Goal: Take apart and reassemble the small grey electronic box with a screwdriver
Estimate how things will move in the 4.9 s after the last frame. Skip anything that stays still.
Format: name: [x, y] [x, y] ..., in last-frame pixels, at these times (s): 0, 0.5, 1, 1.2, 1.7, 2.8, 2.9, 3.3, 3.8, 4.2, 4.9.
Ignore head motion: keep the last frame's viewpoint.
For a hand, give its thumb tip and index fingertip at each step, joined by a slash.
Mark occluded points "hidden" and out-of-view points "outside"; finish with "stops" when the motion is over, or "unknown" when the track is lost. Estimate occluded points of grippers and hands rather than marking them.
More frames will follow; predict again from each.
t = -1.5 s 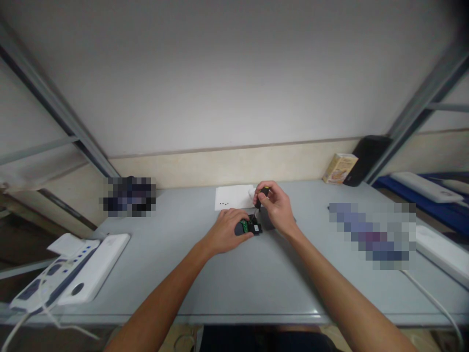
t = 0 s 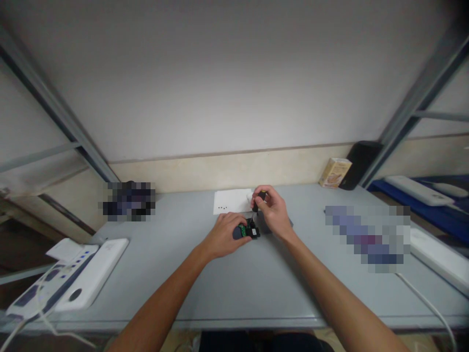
right hand: [254, 196]/[256, 194] [255, 195]/[253, 193] [257, 193]/[253, 194] [261, 192]/[253, 192] [259, 193]/[253, 193] [253, 196]/[250, 196] [249, 197]/[246, 195] [258, 197]/[257, 194] [259, 196]/[255, 194] [260, 195]/[256, 193] [258, 198]/[252, 196]

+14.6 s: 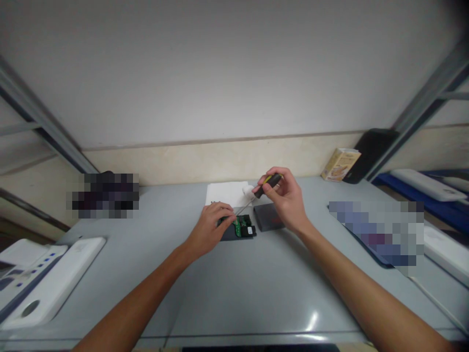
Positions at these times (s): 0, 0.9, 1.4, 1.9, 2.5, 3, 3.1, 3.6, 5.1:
black and yellow screwdriver: [261, 191] [248, 199] [244, 201] [233, 195] [234, 202] [236, 197] [234, 198] [237, 197] [239, 197]
left hand: [234, 217]/[235, 220] [227, 204]/[228, 212] [224, 215]/[227, 221] [225, 215]/[228, 221] [229, 219]/[232, 225] stops
right hand: [262, 185]/[268, 176] [245, 199]/[249, 190] [242, 201]/[246, 194] [236, 189]/[225, 182] [235, 196]/[229, 192] [237, 195]/[229, 185] [235, 196]/[228, 187] [238, 192]/[232, 184] [242, 187]/[234, 182]

